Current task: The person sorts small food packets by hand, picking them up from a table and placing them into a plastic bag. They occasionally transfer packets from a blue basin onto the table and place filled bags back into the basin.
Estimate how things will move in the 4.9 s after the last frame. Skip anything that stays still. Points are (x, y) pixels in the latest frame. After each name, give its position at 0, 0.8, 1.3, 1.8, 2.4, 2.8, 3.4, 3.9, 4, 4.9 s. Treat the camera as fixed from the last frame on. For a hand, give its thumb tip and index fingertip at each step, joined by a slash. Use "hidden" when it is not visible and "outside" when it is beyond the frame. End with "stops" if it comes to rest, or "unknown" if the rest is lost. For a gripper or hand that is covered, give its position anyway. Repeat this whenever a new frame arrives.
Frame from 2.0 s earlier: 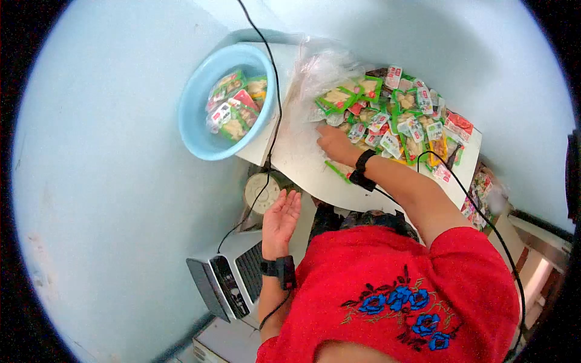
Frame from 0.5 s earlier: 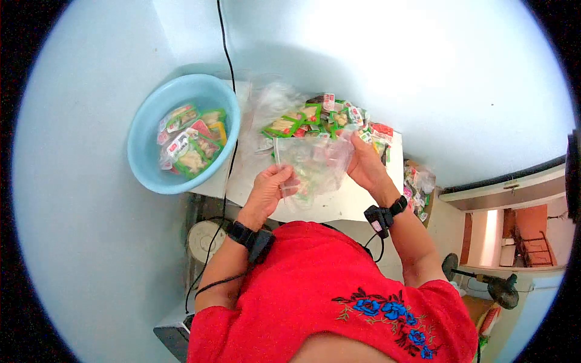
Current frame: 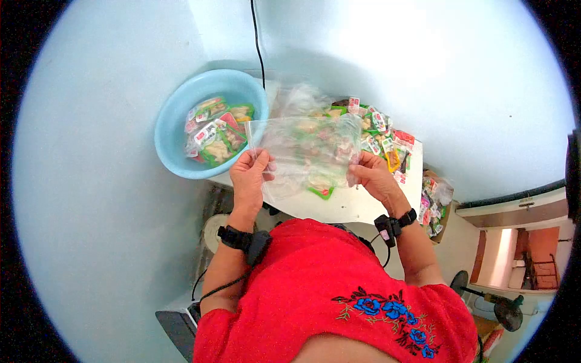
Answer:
clear zip bag: (304, 154) (295, 161) (317, 161) (331, 172) (316, 179) (320, 181) (304, 189) (310, 189) (313, 188) (322, 174)
light green packet with red dot: (320, 186) (320, 186) (320, 186) (320, 186) (320, 186) (320, 186) (320, 186) (320, 186) (320, 186) (374, 199)
left hand: (264, 153)/(266, 153) (259, 156)/(261, 157) (287, 158)/(289, 158) (333, 171)/(328, 169) (313, 180)/(311, 177) (326, 193)/(326, 184) (304, 208)/(302, 192) (310, 212)/(306, 190) (314, 212)/(311, 190) (329, 204)/(329, 180)
right hand: (352, 165)/(349, 163) (342, 175)/(340, 169) (355, 175)/(355, 170) (334, 167)/(330, 172) (324, 180)/(321, 179) (323, 180)/(324, 182) (322, 192)/(316, 186) (346, 203)/(340, 197) (350, 203)/(345, 201) (372, 200)/(372, 190)

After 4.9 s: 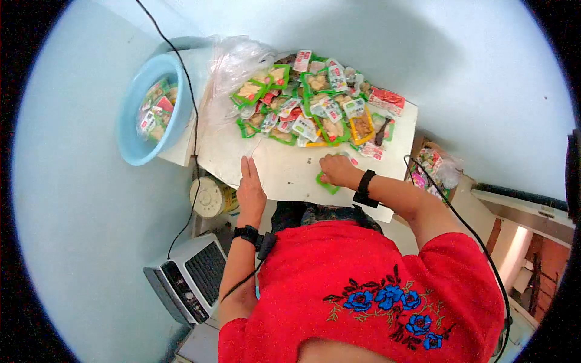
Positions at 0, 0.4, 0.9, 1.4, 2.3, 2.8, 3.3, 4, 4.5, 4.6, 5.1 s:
clear zip bag: (243, 152) (240, 153) (246, 153) (247, 152) (248, 153) (248, 156) (250, 159) (251, 157) (260, 158) stops
yellow snack packet: (360, 122) (359, 121) (340, 132) (333, 151) stops
dark green snack packet: hidden hidden (376, 121) (376, 121) (361, 134) (329, 148) (296, 157) (287, 155) (255, 160) (259, 164) (260, 166)
left hand: (253, 185)/(249, 159) (253, 176)/(252, 154) (264, 178)/(260, 157) (265, 177)/(262, 156) (266, 177)/(262, 155) (266, 177)/(262, 155) (272, 178)/(263, 150) (276, 176)/(265, 143) (282, 177)/(280, 145) (283, 179)/(282, 146) (282, 182)/(281, 150)
right hand: (324, 179)/(326, 167) (357, 145)/(359, 138) (348, 144)/(352, 127) (353, 142)/(353, 136) (364, 137)/(366, 132) (336, 153)/(335, 143) (303, 157)/(301, 152) (294, 156)/(287, 155) (272, 160)/(267, 159) (275, 170)/(270, 162) (274, 166)/(274, 163)

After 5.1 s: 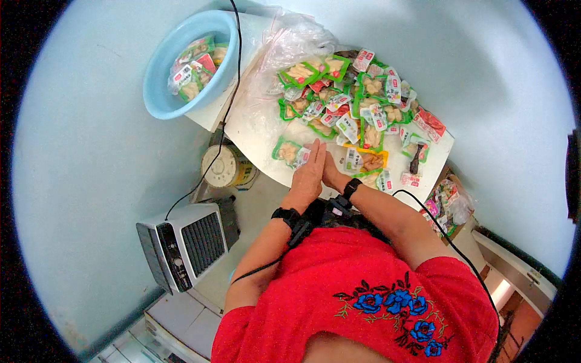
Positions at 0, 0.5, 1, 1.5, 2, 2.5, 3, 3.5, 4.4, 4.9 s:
dark green snack packet: (291, 152) (291, 158) (290, 161) (291, 161) (288, 160) stops
clear packet with dark meat: (415, 163) (415, 163) (415, 163) (415, 163) (425, 167) (341, 159) (315, 155) (288, 141) (291, 148) (291, 147)
left hand: (313, 176)/(322, 144) (312, 174)/(322, 141) (309, 172)/(320, 141) (313, 170)/(321, 142) (312, 167)/(322, 139) (312, 172)/(318, 140) (316, 175)/(324, 142) (310, 174)/(321, 143) (310, 176)/(322, 161) (313, 177)/(321, 159)
right hand: (305, 156)/(305, 153) (299, 167)/(301, 162) (398, 131)/(399, 127) (418, 156)/(422, 140) (434, 162)/(435, 158) (360, 160)/(357, 154) (333, 161)/(328, 155) (310, 144)/(310, 152) (381, 155)/(386, 151) (380, 155)/(386, 147)

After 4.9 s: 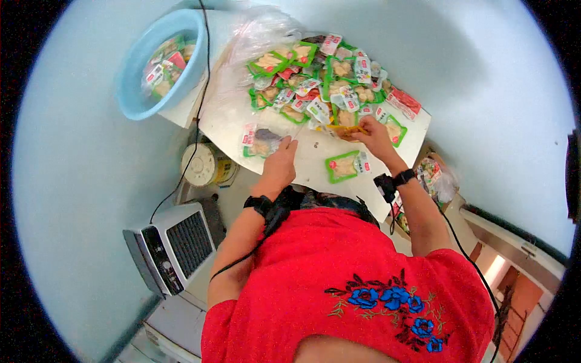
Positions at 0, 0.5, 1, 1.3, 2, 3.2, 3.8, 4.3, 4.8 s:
yellow snack packet: (343, 132) (321, 154) (318, 159) (317, 160) (321, 156) (276, 154) (260, 154) stops
dark green snack packet: (257, 148) (254, 149) (254, 150) (254, 149) (253, 149) (244, 151) hidden hidden hidden
left hand: (287, 162)/(294, 143) (287, 163)/(293, 142) (285, 166)/(294, 144) (284, 167)/(293, 145) (287, 169)/(292, 142) (285, 159)/(287, 149) (281, 160)/(283, 151) (284, 159)/(285, 151) (287, 160)/(285, 158)
right hand: (353, 136)/(360, 127) (318, 173)/(318, 163) (325, 151)/(324, 137) (321, 161)/(325, 134) (335, 153)/(335, 147) (292, 160)/(285, 154) (281, 157)/(282, 158) (318, 152)/(322, 144) (351, 160)/(355, 151)

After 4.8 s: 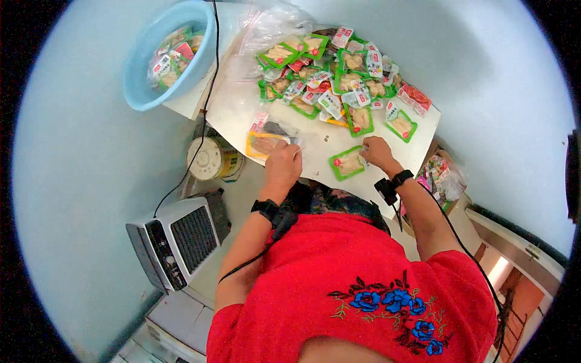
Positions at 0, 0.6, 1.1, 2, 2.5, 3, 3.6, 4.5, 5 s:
clear zip bag: (274, 142) (270, 140) (269, 139) (272, 135) (272, 129) (272, 129) (281, 131) (286, 131) (271, 125)
light green packet with red dot: (351, 162) (311, 149) (301, 146) (265, 110) (229, 90) (216, 65) (274, 66) (269, 72) hidden
yellow snack packet: (266, 145) (263, 145) (263, 144) (259, 141) (258, 141) (259, 141) (254, 140) hidden hidden
left hand: (298, 152)/(296, 151) (293, 148)/(294, 143) (291, 146)/(290, 140) (301, 142)/(300, 136) (303, 143)/(303, 127) (302, 147)/(302, 134) (289, 130)/(289, 120) (313, 117)/(314, 115) (240, 111)/(246, 110)
right hand: (361, 154)/(365, 146) (339, 149)/(332, 142) (335, 148)/(329, 141) (311, 140)/(306, 135) (289, 129)/(282, 124) (290, 127)/(290, 130) (307, 135)/(307, 136) (306, 169)/(308, 168) (297, 149)/(305, 148)

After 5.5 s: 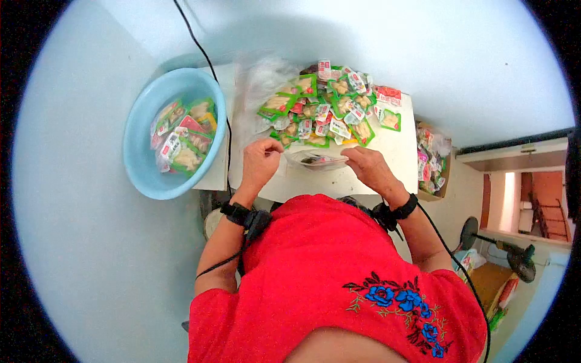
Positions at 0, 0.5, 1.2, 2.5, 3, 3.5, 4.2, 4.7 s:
clear zip bag: (314, 160) (331, 161) (329, 162) (318, 160) (324, 159) (338, 158) (365, 151) (362, 140)
left hand: (277, 152)/(280, 148) (321, 161)/(319, 153) (313, 157)/(314, 158) (293, 156)/(292, 152) (290, 158)/(289, 157) (331, 158)/(328, 145) (348, 148)/(350, 143) (346, 131)/(342, 128)
right hand: (349, 163)/(346, 155) (350, 163)/(348, 150) (347, 160)/(348, 157) (344, 160)/(345, 156) (357, 156)/(358, 153) (357, 157)/(356, 155) (369, 156)/(370, 128) (348, 162)/(342, 145)

